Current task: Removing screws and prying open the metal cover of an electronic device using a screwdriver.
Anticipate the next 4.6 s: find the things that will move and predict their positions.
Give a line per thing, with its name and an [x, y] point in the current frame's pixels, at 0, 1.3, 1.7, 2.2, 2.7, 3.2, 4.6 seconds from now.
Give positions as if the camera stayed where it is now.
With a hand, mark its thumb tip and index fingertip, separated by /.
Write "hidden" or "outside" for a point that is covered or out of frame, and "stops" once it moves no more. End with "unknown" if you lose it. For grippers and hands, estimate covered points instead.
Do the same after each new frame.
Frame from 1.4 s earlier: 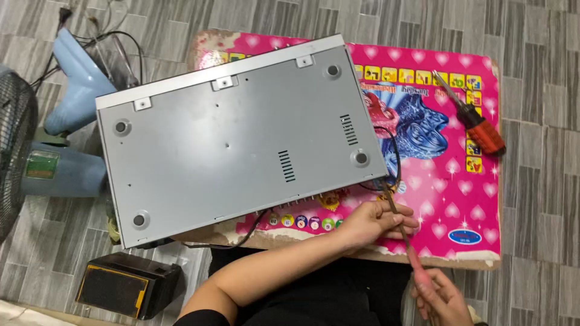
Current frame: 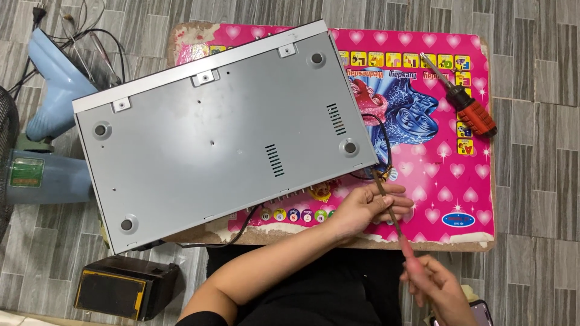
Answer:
pink-handled screwdriver: [400, 234] [392, 235] [389, 233] [386, 233] [385, 234] [385, 233] [394, 233]
right hand: [415, 272]/[407, 265] [412, 276]/[387, 270] [398, 283]/[394, 275] [382, 287]/[392, 269] [399, 282]/[382, 269] [383, 289]/[390, 273] [422, 270]/[391, 273]

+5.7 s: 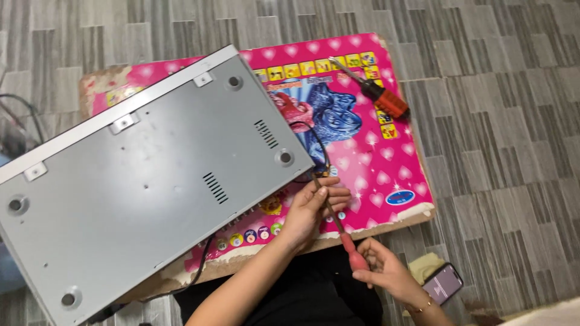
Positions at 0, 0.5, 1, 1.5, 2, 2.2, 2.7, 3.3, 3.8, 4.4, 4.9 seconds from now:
right hand: [355, 275]/[358, 259] [361, 263]/[356, 263] [358, 268]/[343, 254] [350, 272]/[349, 251] [360, 263]/[350, 260] [351, 271]/[350, 257] [364, 258]/[345, 256] [360, 263]/[341, 258] [361, 259]/[340, 259] [359, 263]/[343, 256] [353, 275]/[353, 257]

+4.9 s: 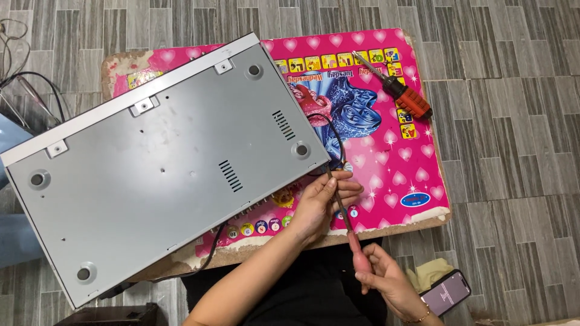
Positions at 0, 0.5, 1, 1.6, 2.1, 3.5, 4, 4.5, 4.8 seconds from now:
left hand: [332, 178]/[349, 175] [333, 177]/[351, 176] [334, 180]/[349, 174] [336, 180]/[351, 176] [336, 181]/[350, 175] [341, 186]/[352, 182] stops
right hand: [358, 277]/[359, 259] [361, 271]/[357, 258] [368, 269]/[348, 258] [361, 281]/[354, 255] [356, 272]/[359, 260] [369, 265]/[360, 254] [365, 266]/[355, 253] [380, 253]/[353, 256] [377, 257]/[357, 260]

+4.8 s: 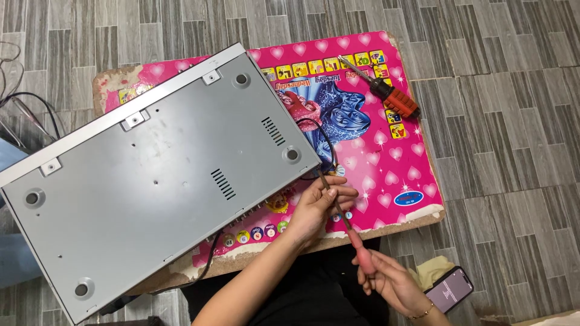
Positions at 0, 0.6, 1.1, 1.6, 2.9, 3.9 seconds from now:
left hand: [332, 186]/[344, 180] [332, 188]/[341, 181] [332, 188]/[344, 182] [339, 201]/[348, 192] stops
right hand: [375, 256]/[355, 260] [364, 269]/[360, 260] [367, 266]/[356, 263] [371, 263]/[361, 263] [376, 248]/[364, 250] [331, 156]/[331, 174]

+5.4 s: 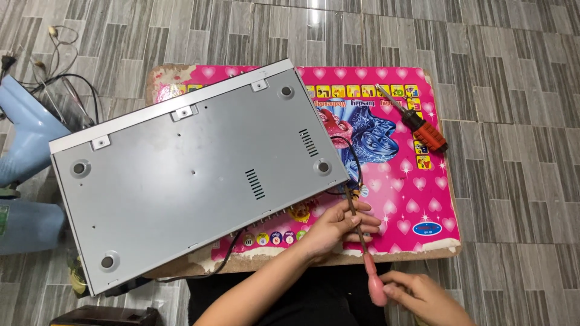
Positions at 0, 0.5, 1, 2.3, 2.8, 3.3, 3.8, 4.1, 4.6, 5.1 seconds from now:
right hand: [389, 290]/[379, 287] [382, 290]/[381, 302] [378, 288]/[374, 297] [379, 289]/[371, 288] [378, 287]/[368, 290] [378, 287]/[367, 286] [386, 282]/[365, 285] [384, 289]/[366, 291] [375, 299]/[369, 292] [378, 301]/[379, 284]

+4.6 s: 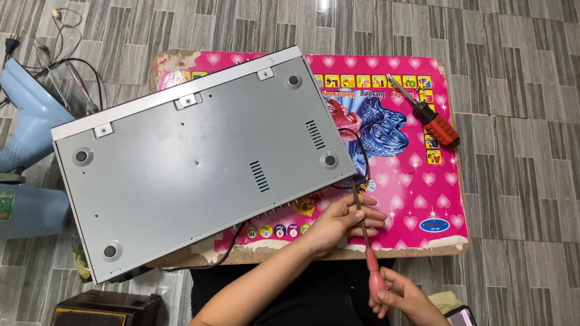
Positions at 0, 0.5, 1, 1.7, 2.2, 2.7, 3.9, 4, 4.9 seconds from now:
pink-handled screwdriver: [367, 241] [368, 241] [375, 241] [378, 238] [378, 236] [375, 236] [374, 239] [376, 239] [378, 242]
smartphone in a black case: [459, 318] [459, 318] [459, 318] [459, 318] [459, 318] [459, 318] outside outside outside
left hand: [362, 212]/[373, 203] [359, 208]/[370, 200] [360, 207]/[369, 197] [360, 200]/[371, 193] stops
right hand: [377, 294]/[371, 287] [380, 296]/[381, 279] [406, 281]/[387, 277] [409, 280]/[392, 277] [425, 276]/[386, 276] [447, 290]/[450, 292] [432, 313]/outside [433, 314]/outside [446, 280]/[410, 306]

